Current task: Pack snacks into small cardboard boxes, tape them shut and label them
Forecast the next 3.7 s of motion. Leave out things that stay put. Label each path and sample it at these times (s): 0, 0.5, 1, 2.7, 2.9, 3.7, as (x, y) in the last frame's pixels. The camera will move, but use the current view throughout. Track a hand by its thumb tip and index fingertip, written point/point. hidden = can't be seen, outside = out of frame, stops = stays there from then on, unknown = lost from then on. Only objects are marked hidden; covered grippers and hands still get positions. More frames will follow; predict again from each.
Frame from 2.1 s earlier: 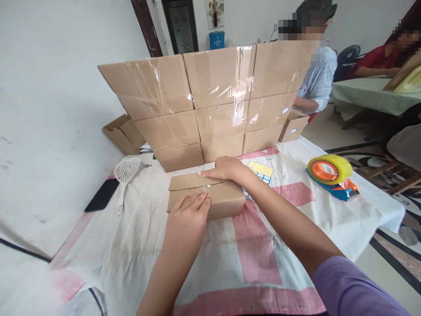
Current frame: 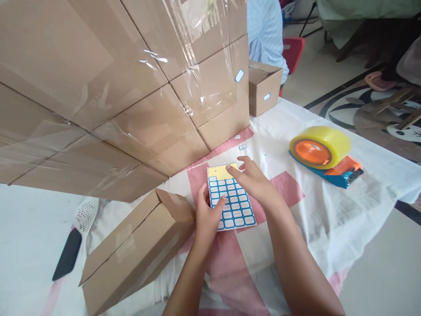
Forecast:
sheet of blue-edged labels: (230, 197) (226, 190) (231, 186) (238, 181) stops
small label sticker: hidden hidden hidden (203, 188) (200, 196) (174, 248)
left hand: (223, 194)/(210, 183) (215, 188)/(212, 181) (227, 177)/(222, 169) (198, 207)/(173, 189) unknown
right hand: (228, 166)/(236, 159) (229, 164)/(240, 147) (222, 176)/(223, 157) (213, 190)/(214, 200) (214, 194)/(216, 205) (177, 240)/(175, 244)

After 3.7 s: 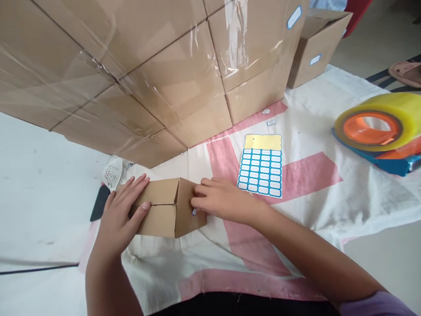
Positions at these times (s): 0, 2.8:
small taped cardboard box: (164, 207) (344, 65)
small label sticker: (195, 211) (358, 85)
left hand: (146, 197)/(150, 180) (173, 220)/(173, 213)
right hand: (199, 203)/(197, 207) (371, 94)/(395, 70)

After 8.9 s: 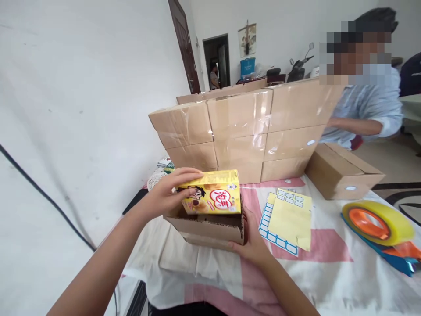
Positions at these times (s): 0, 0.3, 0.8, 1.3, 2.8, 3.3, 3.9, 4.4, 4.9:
small cardboard box with flaps: (207, 226) (207, 223) (206, 223) (205, 224) (199, 237) (199, 234) (198, 249) (199, 239) (198, 242)
yellow snack box: (212, 193) (215, 224) (196, 245) stops
left hand: (193, 188)/(201, 176) (197, 223)/(209, 215) (186, 216)/(192, 215) (173, 237)/(179, 223) (170, 255)/(165, 259) unknown
right hand: (228, 243)/(241, 205) (227, 248)/(239, 206) (226, 250)/(239, 208) (227, 250)/(233, 211) (229, 266)/(232, 211) (229, 269)/(233, 213) (232, 264)/(231, 215) (230, 262)/(221, 229) (226, 253)/(223, 219)

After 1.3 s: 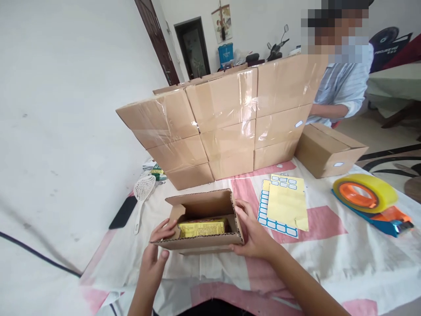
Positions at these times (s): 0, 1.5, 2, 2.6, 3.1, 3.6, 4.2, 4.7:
small cardboard box with flaps: (203, 225) (198, 241) (198, 237) (198, 255) (198, 244) (198, 247) (204, 250) (209, 266)
left hand: (169, 247)/(174, 229) (167, 269)/(162, 274) unknown
right hand: (230, 247)/(230, 206) (234, 264)/(230, 206) (234, 266)/(231, 208) (237, 260)/(229, 211) (234, 260)/(220, 227) (229, 254)/(221, 218) (230, 229)/(227, 197) (235, 256)/(225, 237)

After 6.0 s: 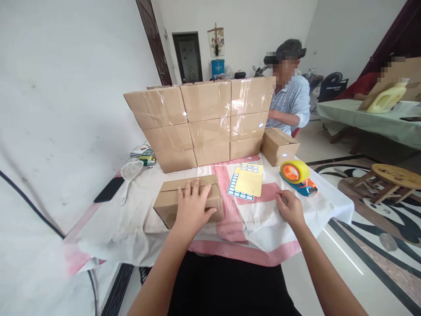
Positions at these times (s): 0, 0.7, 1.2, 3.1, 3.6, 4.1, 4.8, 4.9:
tape dispenser with yellow roll: (297, 176) (297, 176) (297, 176) (295, 172) (296, 180) (297, 179) (279, 199) (269, 193)
left hand: (212, 206)/(210, 186) (213, 200)/(212, 184) (220, 196)/(215, 181) unknown
right hand: (278, 195)/(276, 194) (274, 197)/(273, 197) (275, 197)/(273, 197) (277, 165)/(277, 167) (292, 181)/(301, 181) (311, 183)/(317, 173) (290, 197)/(297, 175) (281, 191)/(293, 180)

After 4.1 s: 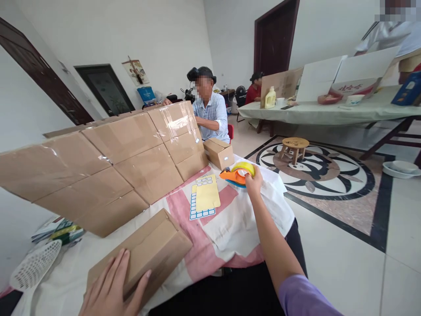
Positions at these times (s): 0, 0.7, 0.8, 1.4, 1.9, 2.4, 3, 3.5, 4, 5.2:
small cardboard box with flaps: (141, 257) (134, 263) stops
tape dispenser with yellow roll: (239, 175) (231, 206) (222, 204) (216, 208) (230, 198) (242, 196) (248, 196) (239, 203) (233, 206) hidden
left hand: (140, 283)/(140, 256) (224, 214)/(212, 202) (217, 212)/(204, 202) (210, 218)/(208, 218) (230, 216)/(232, 220) (238, 229)/(237, 239) (245, 230)/(244, 242) (242, 228)/(244, 233) (240, 227)/(242, 236) (235, 236)/(230, 239)
right hand: (248, 174)/(249, 165) (233, 198)/(230, 178) (226, 196)/(231, 182) (215, 198)/(209, 195) (240, 186)/(232, 199) (247, 179)/(243, 191) (246, 181)/(246, 192) (239, 180)/(230, 189) (231, 182)/(224, 191) unknown

